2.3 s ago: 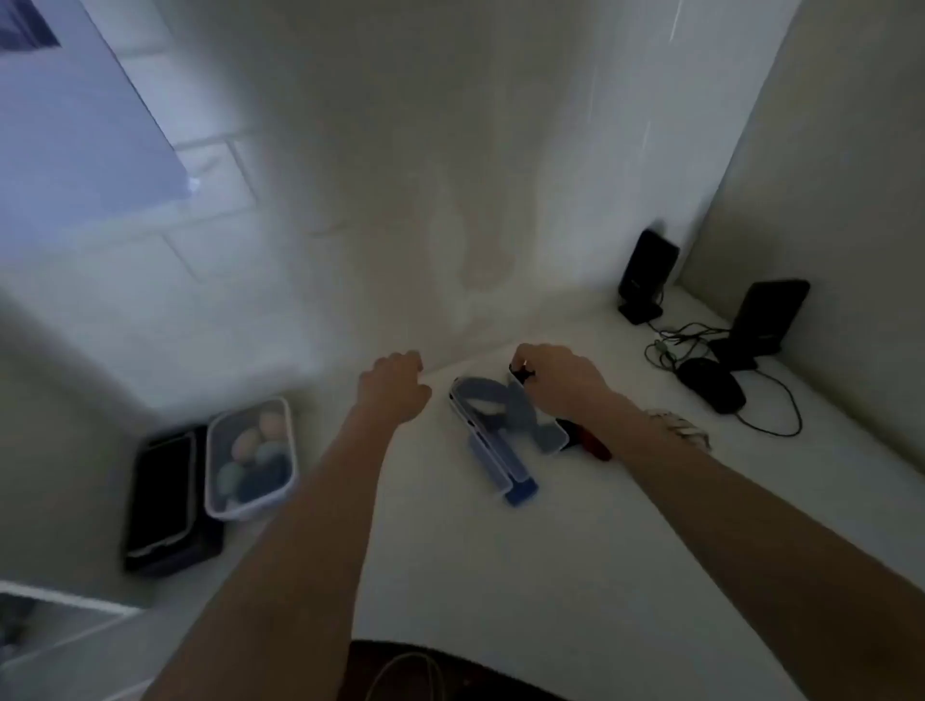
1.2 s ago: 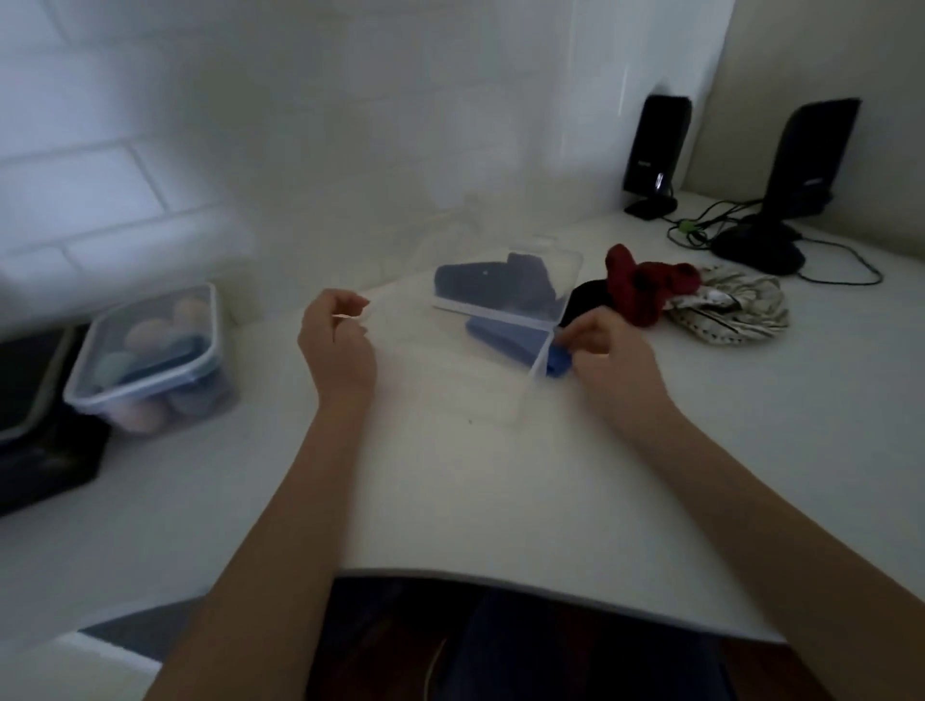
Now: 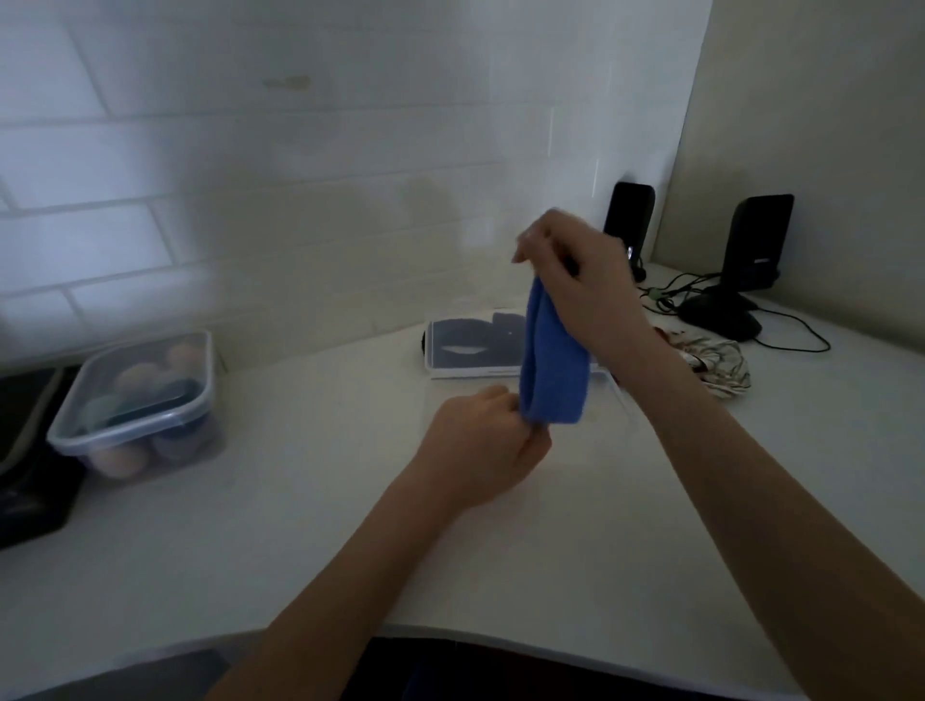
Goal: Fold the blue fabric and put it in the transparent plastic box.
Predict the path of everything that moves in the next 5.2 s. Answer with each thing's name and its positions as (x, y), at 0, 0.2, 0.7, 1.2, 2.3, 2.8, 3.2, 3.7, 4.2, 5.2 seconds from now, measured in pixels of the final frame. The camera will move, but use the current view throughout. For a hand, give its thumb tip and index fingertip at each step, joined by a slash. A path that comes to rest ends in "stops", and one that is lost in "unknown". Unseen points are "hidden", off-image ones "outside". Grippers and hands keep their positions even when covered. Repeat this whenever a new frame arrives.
transparent plastic box with hinged lid: (520, 402) (520, 402) (520, 402) (520, 402) (520, 402) (520, 402) (520, 402) (520, 402) (520, 402) (509, 370)
blue fabric band: (554, 351) (532, 376) (506, 316) (515, 324) (466, 324) (480, 315) (492, 321) (502, 319) (496, 338) (433, 417)
left hand: (531, 413)/(502, 439) (466, 313)/(468, 336) (513, 323)/(515, 311) (529, 337)/(523, 312) (467, 302)/(477, 297) (483, 317)/(488, 295) (482, 310)/(501, 292) (513, 322)/(515, 301) (484, 296)/(488, 331) (426, 278)/(411, 336)
right hand: (526, 230)/(522, 261) (499, 280)/(503, 302) (545, 264)/(514, 290) (509, 311)/(495, 296) (475, 360)/(471, 340) (488, 338)/(486, 324) (502, 310)/(495, 314) (507, 303)/(522, 286) (499, 302)/(497, 327) (437, 408)/(436, 401)

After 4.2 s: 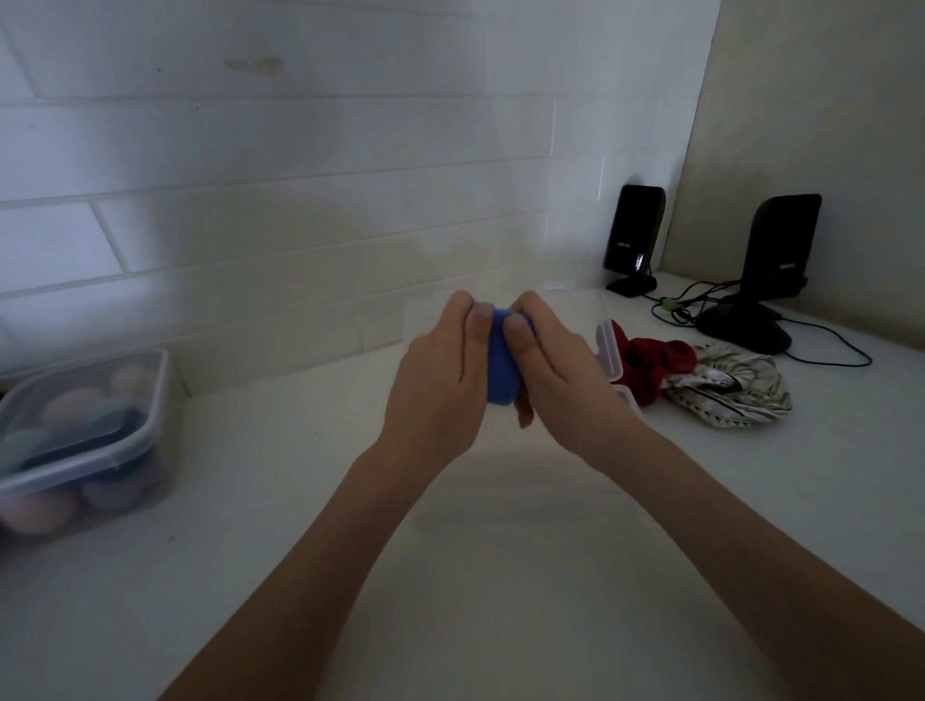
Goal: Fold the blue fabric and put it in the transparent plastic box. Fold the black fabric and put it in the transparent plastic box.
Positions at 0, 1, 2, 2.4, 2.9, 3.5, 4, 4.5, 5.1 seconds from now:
transparent plastic box with hinged lid: (515, 431) (519, 398) (507, 385) (511, 405) stops
blue fabric band: (502, 357) (425, 453) (428, 433) (430, 456) (433, 449) stops
black fabric band: (444, 346) (444, 346) (444, 346) (444, 346) (440, 351) (363, 301) (415, 301) (438, 318) (429, 313)
left hand: (486, 305)/(491, 348) (415, 285)/(398, 355) (422, 337)/(427, 377) (396, 354)/(410, 385) (437, 364)/(429, 359) (347, 280)/(360, 269) (423, 287)/(424, 256) (428, 302)/(421, 289) (397, 314)/(414, 265)
right hand: (504, 313)/(501, 342) (430, 440)/(428, 432) (428, 442)/(411, 396) (424, 449)/(414, 422) (454, 375)/(458, 388) (434, 312)/(429, 301) (416, 330)/(418, 323) (428, 312)/(448, 332) (438, 317)/(442, 288)

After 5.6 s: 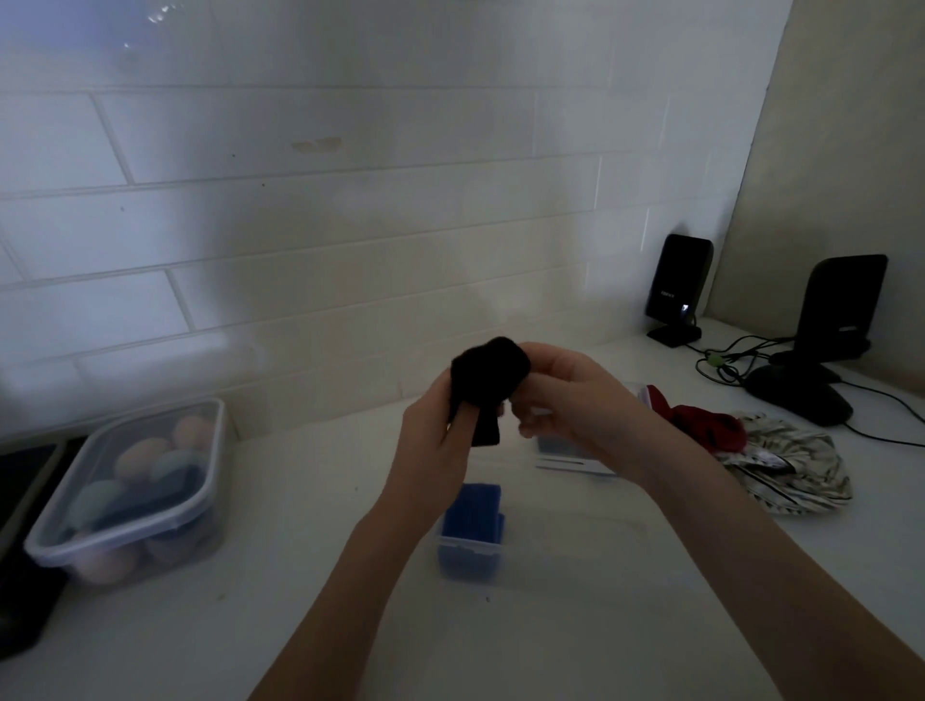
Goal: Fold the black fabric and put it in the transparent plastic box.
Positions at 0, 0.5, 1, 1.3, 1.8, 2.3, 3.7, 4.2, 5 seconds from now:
black fabric band: (487, 382) (493, 419) (468, 407) (479, 382) (496, 398) (519, 404) (533, 413) (557, 509) (517, 540)
left hand: (471, 387)/(491, 375) (485, 371)/(502, 379) (467, 371)/(481, 370) (483, 389)/(488, 357) (491, 407)/(507, 374) (529, 417)/(536, 392) (519, 408)/(516, 393) (491, 384)/(501, 401) (496, 439)/(455, 482)
right hand: (506, 386)/(479, 368) (486, 420)/(509, 423) (483, 437)/(462, 402) (488, 384)/(501, 401) (494, 393)/(505, 356) (502, 379)/(515, 368) (517, 353)/(527, 375) (543, 471)/(532, 468) (491, 501)/(504, 487)

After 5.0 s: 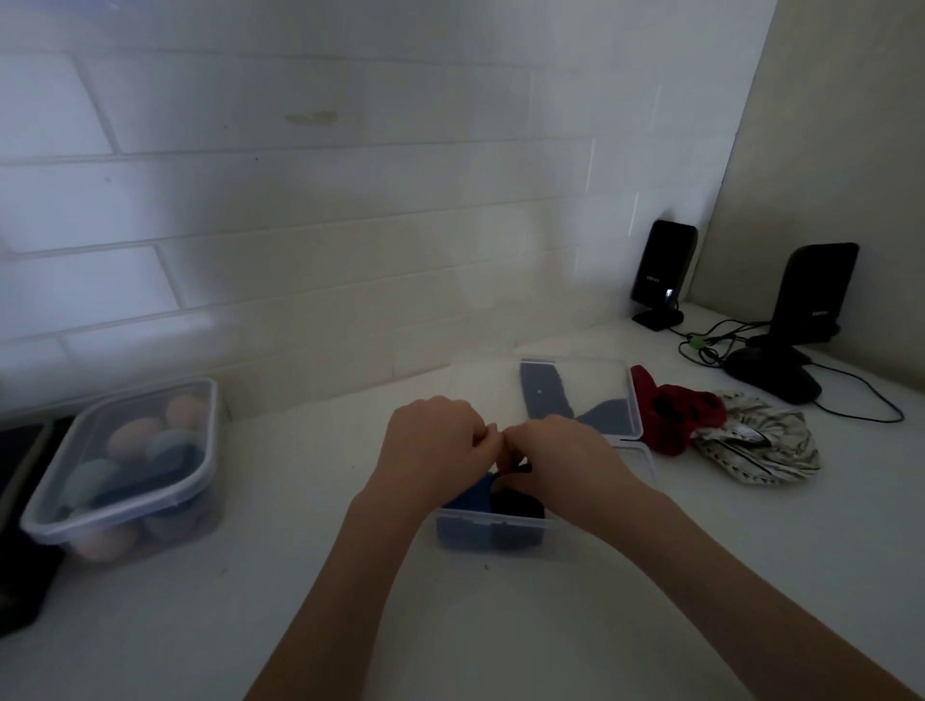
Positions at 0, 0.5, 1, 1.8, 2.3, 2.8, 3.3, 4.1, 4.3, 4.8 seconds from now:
black fabric band: (606, 418) (606, 418) (606, 418) (606, 418) (607, 419) (627, 379) (588, 438) (580, 424) (573, 397) (553, 449)
left hand: (493, 416)/(454, 456) (495, 418)/(460, 457) (495, 419)/(463, 457) (474, 401)/(446, 441) (491, 400)/(461, 452) (510, 396)/(473, 447) (588, 450)/(594, 397) (580, 451)/(567, 452) (563, 435)/(544, 433) (534, 406)/(561, 430)
right hand: (488, 475)/(499, 462) (523, 502)/(527, 473) (515, 519)/(522, 502) (654, 324)/(634, 321) (612, 418)/(611, 410) (642, 382)/(617, 347) (601, 407)/(577, 365) (613, 360)/(602, 387) (570, 400)/(570, 380) (580, 426)/(535, 377)

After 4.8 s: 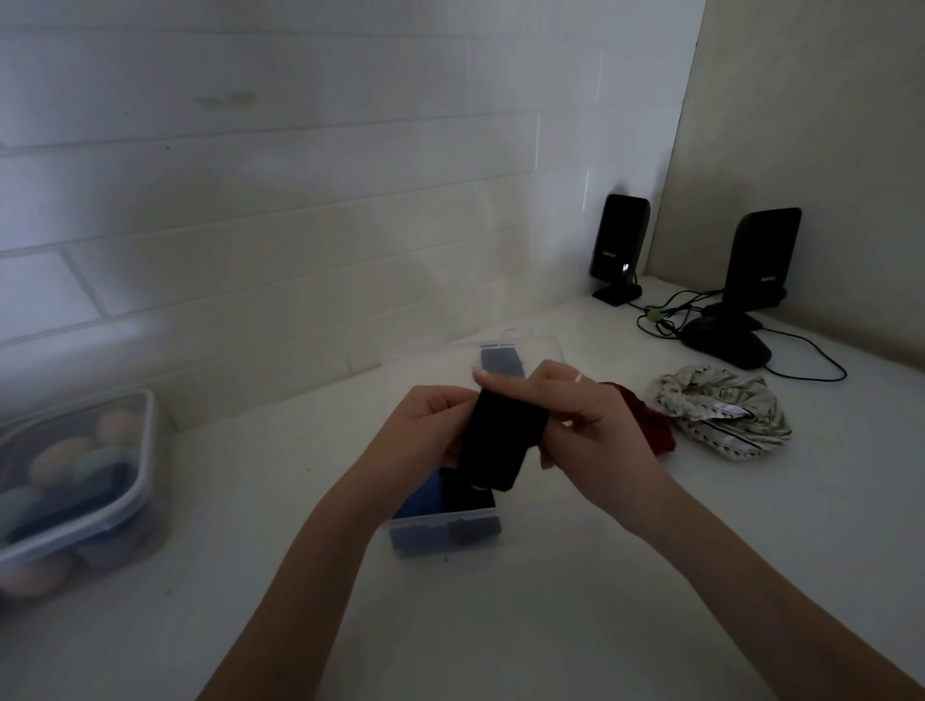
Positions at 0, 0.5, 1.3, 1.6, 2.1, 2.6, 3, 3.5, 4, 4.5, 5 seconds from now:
black fabric band: (502, 438) (505, 431) (506, 416) (510, 412) (511, 411) (516, 418) (517, 420) (519, 472) (507, 489) stops
left hand: (484, 395)/(511, 417) (481, 402)/(515, 409) (523, 451)/(516, 389) (531, 445)/(521, 418) (516, 421)/(518, 406) (523, 431)/(519, 410) (518, 454)/(513, 397) (476, 473)/(491, 465) (473, 490)/(481, 464) (480, 497)/(490, 472) (477, 498)/(493, 471)
right hand: (529, 412)/(477, 367) (527, 417)/(471, 388) (501, 402)/(503, 372) (507, 399)/(514, 393) (514, 394)/(512, 391) (514, 392)/(519, 400) (528, 431)/(525, 407) (521, 483)/(519, 460) (521, 497)/(496, 461) (510, 479)/(513, 485) (498, 516)/(481, 475)

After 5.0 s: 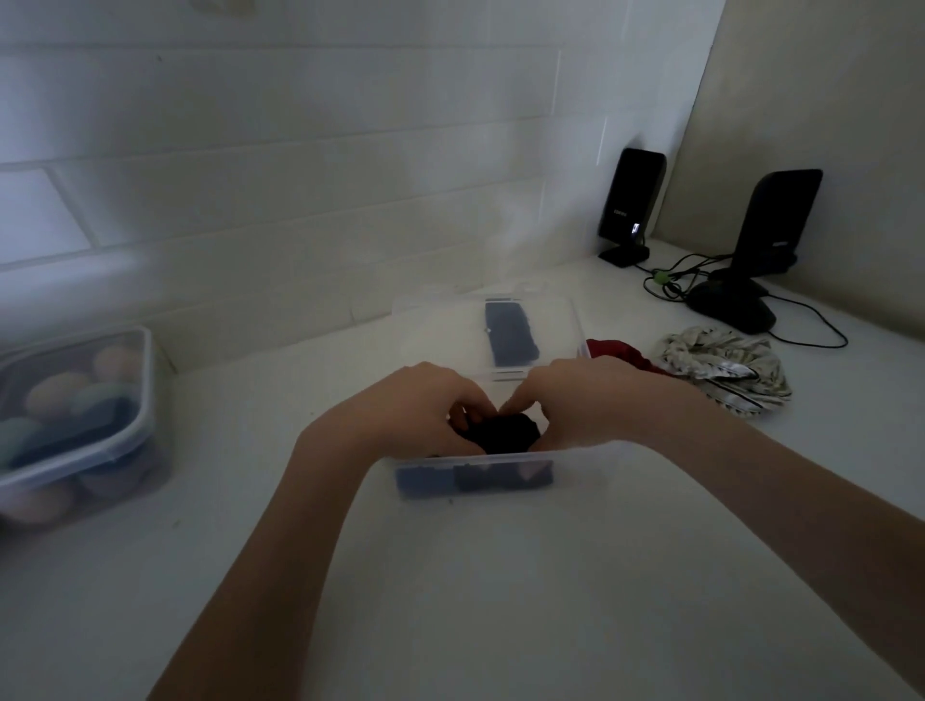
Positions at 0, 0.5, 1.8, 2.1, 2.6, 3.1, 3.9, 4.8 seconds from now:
black fabric band: (510, 334) (510, 334) (552, 273) (521, 284) (517, 248) (462, 308) (487, 307) (523, 329)
left hand: (483, 444)/(499, 420) (454, 319)/(460, 317) (565, 321)/(553, 294) (524, 320)/(523, 307) (452, 280)/(462, 305) (453, 283)/(484, 291) (484, 325)/(504, 298) (525, 316)/(537, 321)
right hand: (504, 461)/(487, 423) (596, 331)/(578, 305) (563, 215)/(555, 236) (511, 296)/(509, 275) (508, 282)/(506, 254) (479, 345)/(455, 318) (480, 301)/(501, 289) (489, 284)/(498, 303)

